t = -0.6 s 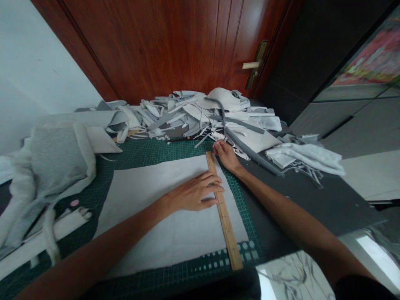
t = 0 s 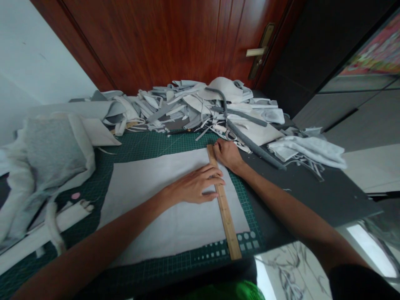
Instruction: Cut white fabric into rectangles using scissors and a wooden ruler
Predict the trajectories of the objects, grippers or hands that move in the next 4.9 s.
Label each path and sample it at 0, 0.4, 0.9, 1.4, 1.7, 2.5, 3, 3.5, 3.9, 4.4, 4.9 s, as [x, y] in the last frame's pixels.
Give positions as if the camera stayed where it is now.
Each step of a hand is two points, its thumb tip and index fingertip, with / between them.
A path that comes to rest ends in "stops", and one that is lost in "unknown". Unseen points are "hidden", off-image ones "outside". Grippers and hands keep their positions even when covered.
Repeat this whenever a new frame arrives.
wooden ruler: [221, 197] [221, 196] [222, 196] [223, 196] [213, 199] [170, 217] [168, 209] [170, 211] [173, 210] stops
left hand: [218, 194]/[225, 187] [220, 190]/[221, 172] [219, 190]/[221, 169] [219, 190]/[222, 174] [205, 179]/[213, 175] [164, 194]/[174, 189] [163, 194]/[171, 182] [165, 194]/[171, 183] [171, 189]/[168, 163] [170, 196]/[168, 163] [171, 196]/[169, 163]
right hand: [215, 143]/[215, 149] [216, 142]/[215, 148] [216, 142]/[216, 149] [216, 142]/[215, 148] [215, 143]/[215, 148] [196, 165]/[202, 171] [196, 165]/[200, 172] [175, 155]/[178, 161] [169, 153]/[176, 156] [167, 155]/[175, 156] unknown

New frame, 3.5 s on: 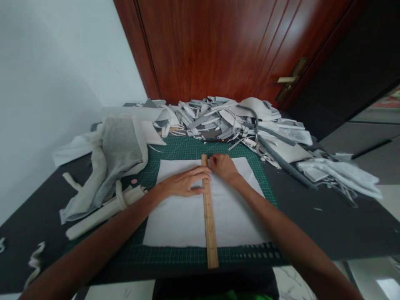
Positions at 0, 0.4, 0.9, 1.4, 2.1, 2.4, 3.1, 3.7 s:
small pink tailor's chalk: hidden hidden hidden hidden hidden hidden [232, 189] [218, 146]
left hand: [205, 190]/[210, 181] [207, 187]/[205, 164] [208, 193]/[206, 164] [208, 192]/[206, 164] [206, 185]/[205, 164] [206, 185]/[204, 164] [206, 186]/[204, 164] [206, 188]/[206, 168]

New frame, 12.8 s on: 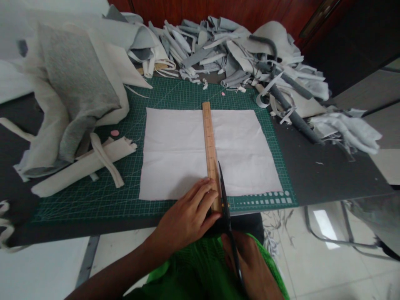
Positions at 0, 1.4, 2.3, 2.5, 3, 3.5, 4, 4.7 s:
wooden ruler: [211, 152] [211, 151] [211, 152] [209, 154] [204, 146] stops
black scissors: [227, 217] [227, 216] [227, 216] [226, 213] [225, 208] [224, 204] stops
left hand: [220, 212]/[219, 196] [222, 213]/[219, 195] [219, 213]/[219, 194] [214, 209]/[218, 193] [213, 198]/[214, 185] [211, 192]/[216, 197] [213, 195]/[219, 198] [213, 196]/[218, 200]
right hand: [223, 236]/[221, 241] [221, 234]/[221, 251] [221, 233]/[220, 249] [223, 231]/[221, 243] [221, 220]/[221, 239] [220, 216]/[223, 241] [219, 217]/[219, 234] [217, 218]/[217, 240]

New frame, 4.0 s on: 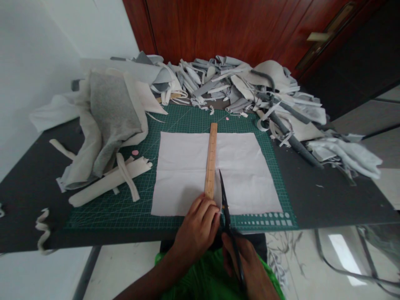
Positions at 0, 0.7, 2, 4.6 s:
black scissors: [227, 221] [226, 221] [234, 213] [235, 201]
left hand: [218, 212]/[223, 215] [218, 214]/[222, 218] [209, 214]/[218, 201] [220, 200]/[217, 182]
right hand: [223, 234]/[222, 252] [220, 235]/[220, 257] [232, 227]/[236, 253] [229, 209]/[239, 236]

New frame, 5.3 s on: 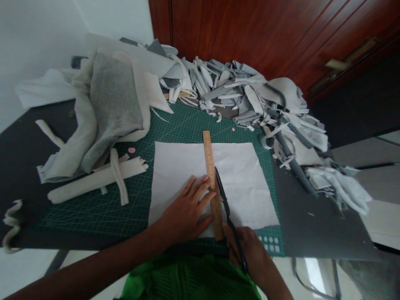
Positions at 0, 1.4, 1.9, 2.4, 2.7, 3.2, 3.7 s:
black scissors: hidden [230, 210] [225, 204] [223, 197] [224, 197] [225, 191] [221, 184]

